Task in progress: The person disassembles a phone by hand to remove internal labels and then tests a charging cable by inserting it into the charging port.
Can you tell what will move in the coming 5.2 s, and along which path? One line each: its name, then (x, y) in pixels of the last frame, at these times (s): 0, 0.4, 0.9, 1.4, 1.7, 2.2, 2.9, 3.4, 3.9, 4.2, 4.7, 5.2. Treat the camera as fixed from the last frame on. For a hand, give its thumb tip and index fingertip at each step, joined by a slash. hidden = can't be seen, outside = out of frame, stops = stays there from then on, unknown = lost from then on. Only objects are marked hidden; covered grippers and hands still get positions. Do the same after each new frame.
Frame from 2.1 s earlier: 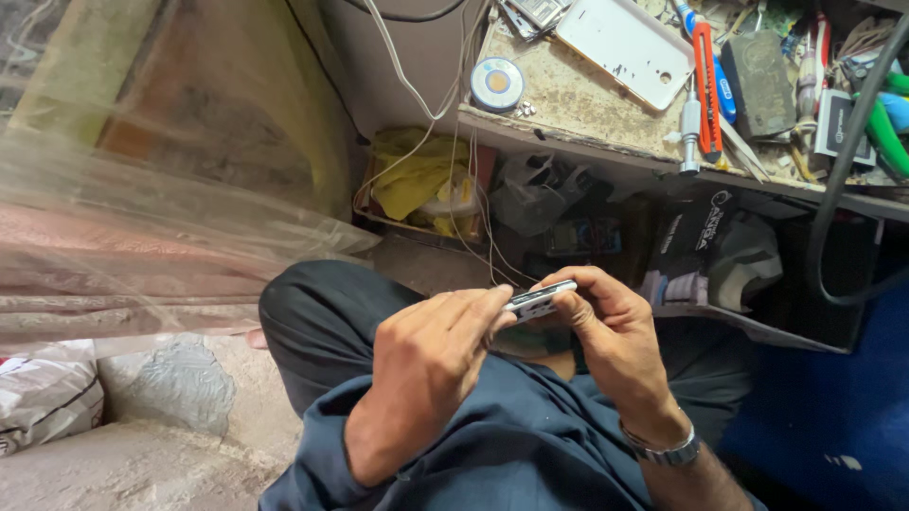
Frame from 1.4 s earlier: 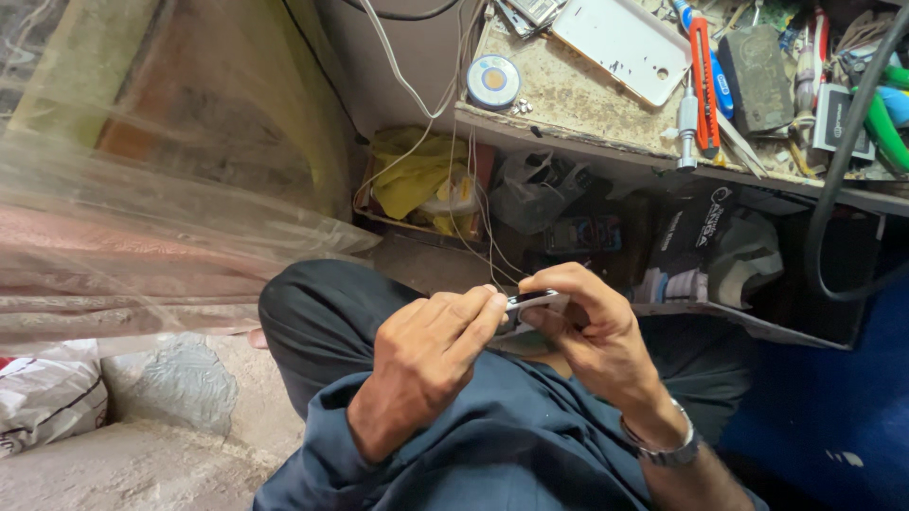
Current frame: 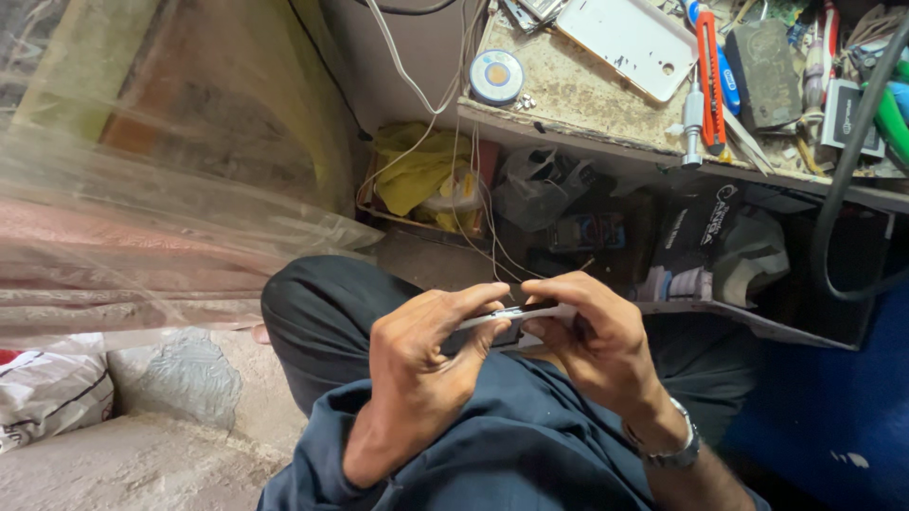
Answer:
white smartphone: (511, 319) (509, 321) (501, 321) (503, 320) (498, 314) (496, 318) (504, 329) (516, 317) (511, 304) (513, 277) (545, 251) (536, 264)
left hand: (505, 322)/(499, 283) (504, 326)/(495, 273) (467, 331)/(460, 312) (498, 327)/(494, 306) (484, 327)/(485, 303) (495, 324)/(489, 304) (494, 323)/(488, 309) (478, 325)/(486, 309) (503, 332)/(485, 272) (498, 263)/(500, 248) (524, 245)/(532, 229) (531, 264)/(537, 243)
right hand: (529, 326)/(532, 289) (536, 322)/(532, 308) (550, 314)/(546, 299) (522, 325)/(519, 302) (523, 322)/(524, 300) (516, 324)/(520, 297) (516, 325)/(516, 298) (527, 327)/(528, 277) (558, 303)/(549, 284) (542, 288)/(537, 254) (548, 265)/(553, 230) (548, 262)/(551, 246)

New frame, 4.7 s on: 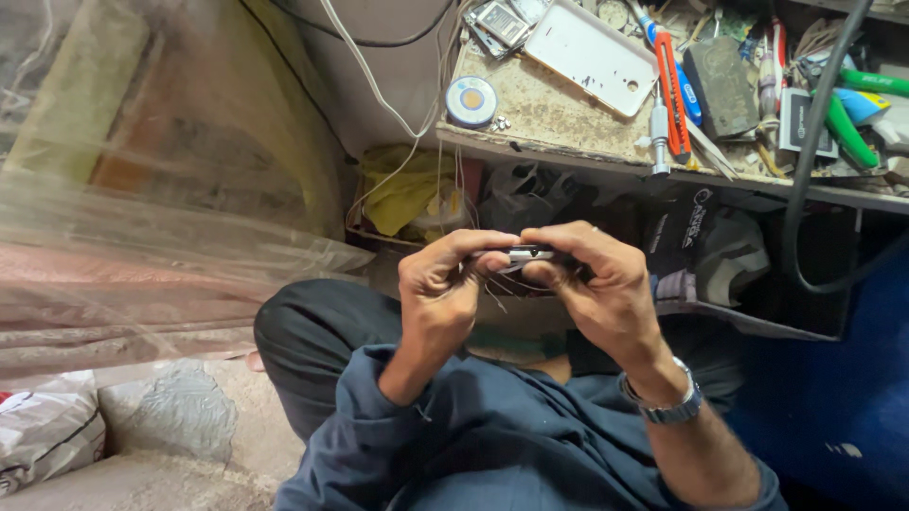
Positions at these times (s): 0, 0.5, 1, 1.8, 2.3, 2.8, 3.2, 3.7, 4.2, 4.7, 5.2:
white smartphone: (523, 258) (515, 271) (515, 283) (513, 286) (516, 287) (508, 284) (511, 280) (502, 277) (499, 290) (496, 295) (501, 285)
left hand: (502, 254)/(508, 237) (510, 271)/(514, 251) (510, 293)/(517, 262) (505, 283)/(511, 264) (520, 294)/(514, 273) (494, 281)/(490, 267) (512, 282)/(509, 257) (476, 272)/(477, 258) (514, 301)/(514, 273) (516, 302)/(511, 280) (496, 291)/(497, 269)
right hand: (526, 271)/(529, 238) (526, 269)/(528, 253) (530, 285)/(535, 269) (518, 292)/(521, 275) (534, 300)/(532, 281) (531, 296)/(527, 260) (527, 292)/(529, 271) (545, 286)/(552, 266) (524, 303)/(529, 274) (527, 299)/(526, 280) (556, 295)/(556, 274)

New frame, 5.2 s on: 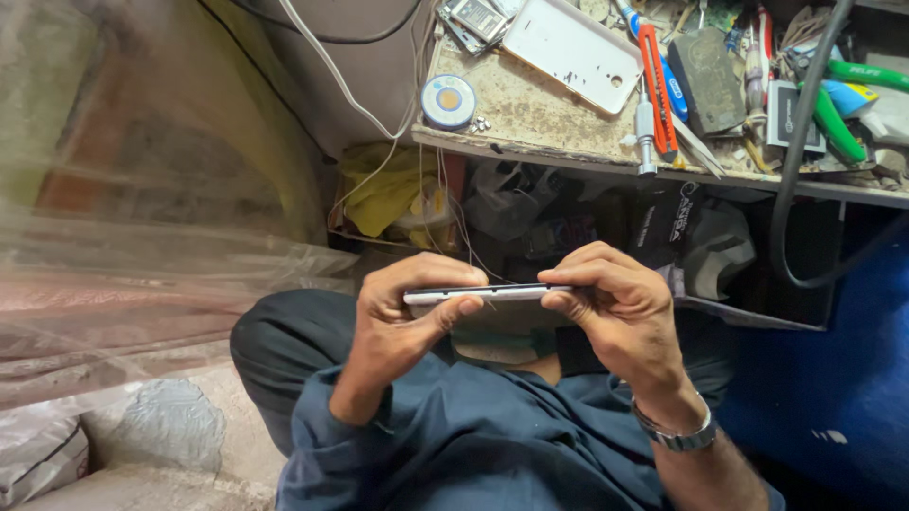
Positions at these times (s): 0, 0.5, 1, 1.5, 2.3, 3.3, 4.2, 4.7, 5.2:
white smartphone: (487, 295) (506, 294) (504, 295) (500, 289) (519, 267) (503, 282) (495, 293) stops
left hand: (481, 303)/(482, 279) (492, 301)/(488, 281) (486, 289)/(496, 274) (477, 280)/(486, 258) (492, 285)/(497, 247) (475, 298)/(478, 271) (476, 301)/(484, 279) (479, 310)/(484, 288) (481, 311)/(481, 285)
right hand: (544, 303)/(543, 281) (544, 304)/(540, 278) (537, 312)/(535, 270) (532, 296)/(526, 273) (580, 226)/(565, 219) (540, 288)/(539, 273) (526, 301)/(527, 276) (517, 310)/(523, 284) (510, 308)/(533, 280)

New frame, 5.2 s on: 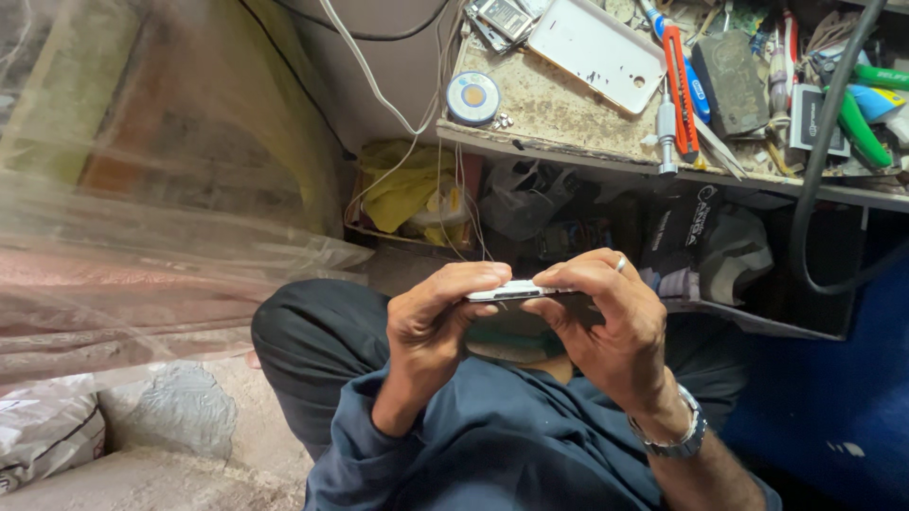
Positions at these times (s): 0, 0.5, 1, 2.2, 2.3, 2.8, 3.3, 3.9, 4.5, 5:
left hand: (495, 306)/(496, 280) (497, 309)/(496, 282) (501, 306)/(502, 281) (494, 313)/(492, 289) (494, 311)/(492, 288) (478, 293)/(472, 258) (498, 301)/(476, 256) (502, 305)/(489, 264) (495, 312)/(498, 283) (476, 310)/(493, 281)
right hand: (524, 304)/(549, 276) (526, 304)/(552, 287) (530, 300)/(543, 290) (548, 297)/(548, 292) (553, 295)/(541, 291) (566, 280)/(562, 267) (530, 299)/(520, 287) (542, 306)/(543, 271) (543, 299)/(547, 283) (539, 307)/(547, 283)

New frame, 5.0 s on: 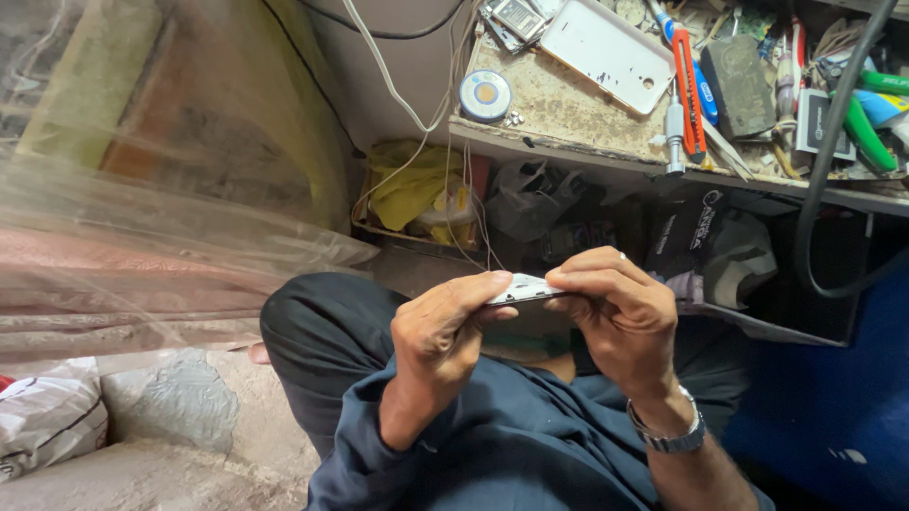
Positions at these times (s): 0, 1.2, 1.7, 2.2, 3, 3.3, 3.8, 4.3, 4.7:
white smartphone: (525, 290) (488, 244) (488, 253) (487, 258) (502, 293) (499, 299) (514, 295) (537, 302) (532, 307)
left hand: (483, 303)/(502, 273) (521, 294)/(487, 253) (495, 284)/(498, 275) (483, 280)/(494, 273) (472, 294)/(471, 277) (492, 316)/(486, 273) (459, 297)/(465, 279) (481, 321)/(519, 290) (480, 322)/(517, 292)
right hand: (546, 302)/(554, 278) (540, 292)/(538, 261) (543, 287)/(534, 262) (543, 298)/(538, 272) (547, 308)/(536, 289) (550, 311)/(539, 292) (577, 298)/(570, 279) (569, 298)/(568, 280) (562, 300)/(563, 278)

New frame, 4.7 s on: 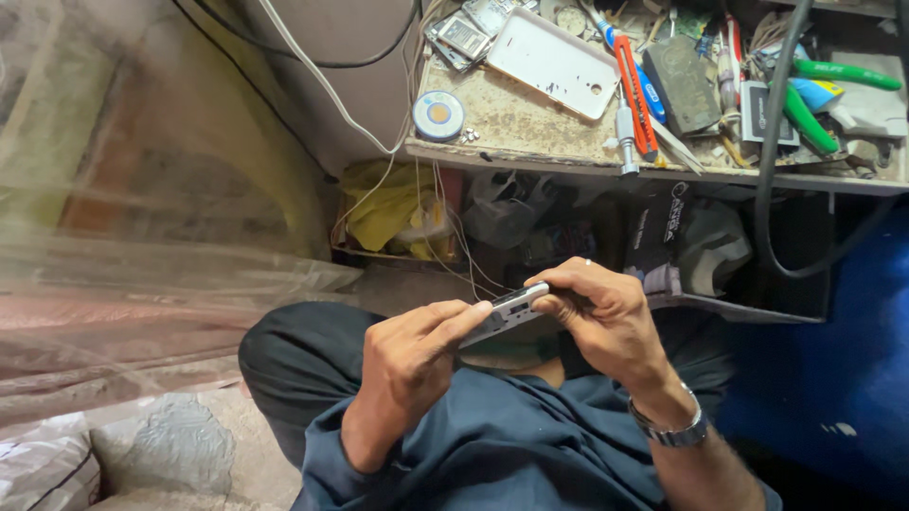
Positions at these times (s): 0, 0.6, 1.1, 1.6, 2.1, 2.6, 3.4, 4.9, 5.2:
white smartphone: (503, 315) (500, 319) (466, 329) (416, 309) (431, 302) (435, 292) (445, 294) (394, 344) (391, 350)
black and silver phone battery: (767, 114) (767, 114) (767, 114) (767, 114) (751, 102) (649, 179) (462, 320) (399, 346) (398, 351)
left hand: (453, 334)/(483, 302) (488, 333)/(470, 273) (455, 301)/(473, 298) (407, 286)/(415, 270) (411, 283)/(430, 247) (400, 269)/(436, 233) (413, 270)/(447, 226) (409, 357)/(396, 311) (403, 356)/(395, 312)
right hand: (533, 305)/(532, 283) (533, 298)/(527, 277) (565, 270)/(563, 247) (728, 188)/(742, 170) (740, 139)/(757, 128) (815, 133)/(832, 108) (494, 339)/(480, 329) (551, 268)/(548, 274) (551, 280)/(553, 285)

